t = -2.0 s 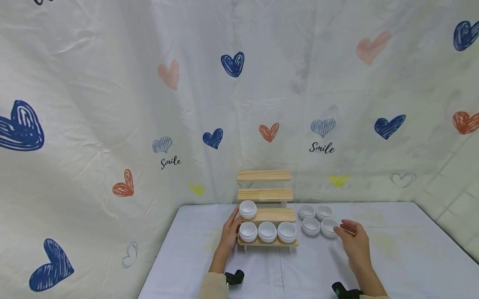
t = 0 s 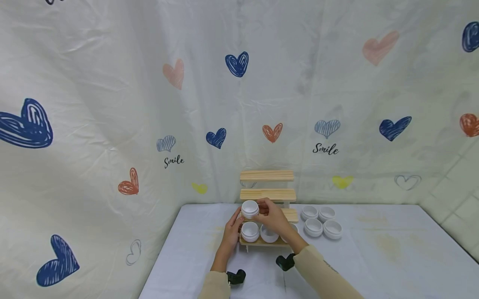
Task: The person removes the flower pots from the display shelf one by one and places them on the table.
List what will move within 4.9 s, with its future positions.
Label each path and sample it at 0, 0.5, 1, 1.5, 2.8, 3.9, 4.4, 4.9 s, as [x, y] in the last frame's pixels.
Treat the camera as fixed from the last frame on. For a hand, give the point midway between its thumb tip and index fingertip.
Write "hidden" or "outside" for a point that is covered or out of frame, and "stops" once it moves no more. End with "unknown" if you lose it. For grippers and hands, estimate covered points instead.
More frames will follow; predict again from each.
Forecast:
small white ceramic flower pot: [250, 209] [250, 209] [250, 209] [252, 209] [254, 209] [262, 209] [265, 213] [271, 217]
right hand: [260, 210] [258, 210] [258, 210] [259, 210] [261, 209] [269, 210] [272, 212] [278, 216]

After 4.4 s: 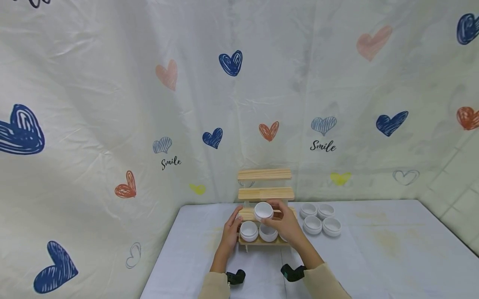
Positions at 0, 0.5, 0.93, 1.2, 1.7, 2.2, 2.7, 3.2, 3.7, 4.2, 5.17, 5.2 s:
small white ceramic flower pot: [263, 212] [269, 216] [274, 221] [278, 222] [289, 224] [303, 224] [317, 224] [319, 225] [317, 228] [317, 230] [316, 240] [317, 239]
right hand: [270, 211] [276, 215] [280, 220] [284, 222] [296, 225] [311, 225] [324, 223] [327, 225] [325, 228] [325, 231] [323, 240] [323, 241]

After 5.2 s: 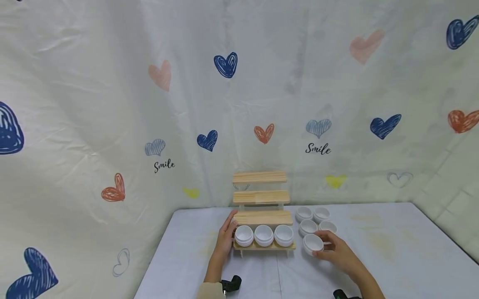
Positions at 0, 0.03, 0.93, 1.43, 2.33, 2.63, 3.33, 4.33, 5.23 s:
right hand: [320, 245] [319, 245] [320, 246] [321, 245] [322, 245] [323, 246] [326, 245] [322, 229] [298, 236]

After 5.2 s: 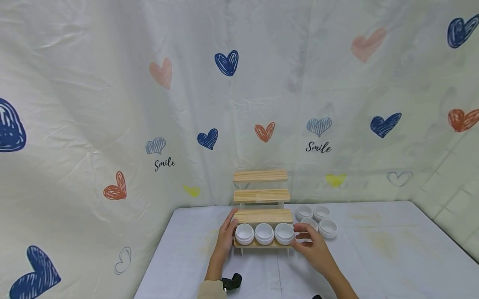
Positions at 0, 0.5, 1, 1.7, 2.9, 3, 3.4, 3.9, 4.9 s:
small white ceramic flower pot: [284, 233] [284, 233] [284, 233] [285, 234] [287, 235] [287, 235] [290, 234] [296, 233] [309, 232]
right hand: [298, 234] [295, 234] [292, 232] [290, 232] [292, 235] [292, 235] [295, 234] [301, 232] [314, 231]

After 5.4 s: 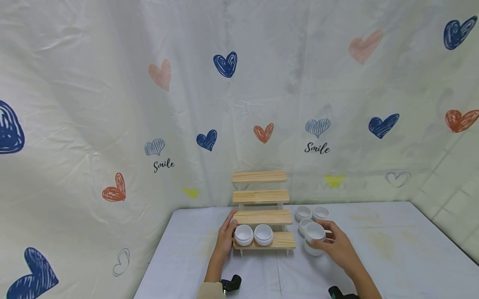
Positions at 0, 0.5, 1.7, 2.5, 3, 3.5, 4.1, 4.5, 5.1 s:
small white ceramic flower pot: [314, 233] [321, 233] [331, 235] [335, 240] [335, 243] stops
right hand: [320, 232] [326, 232] [337, 235] [341, 239] [341, 241] stops

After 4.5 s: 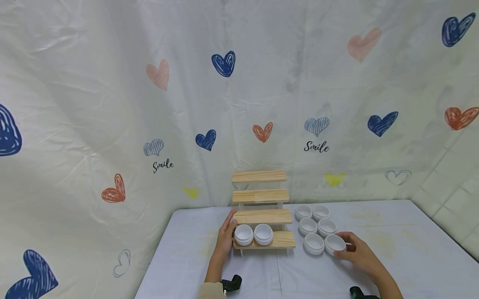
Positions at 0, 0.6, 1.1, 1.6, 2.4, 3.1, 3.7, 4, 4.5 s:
right hand: [341, 243] [342, 243] [342, 244] [342, 243] [345, 237] [336, 226] [303, 234] [290, 238] [278, 237]

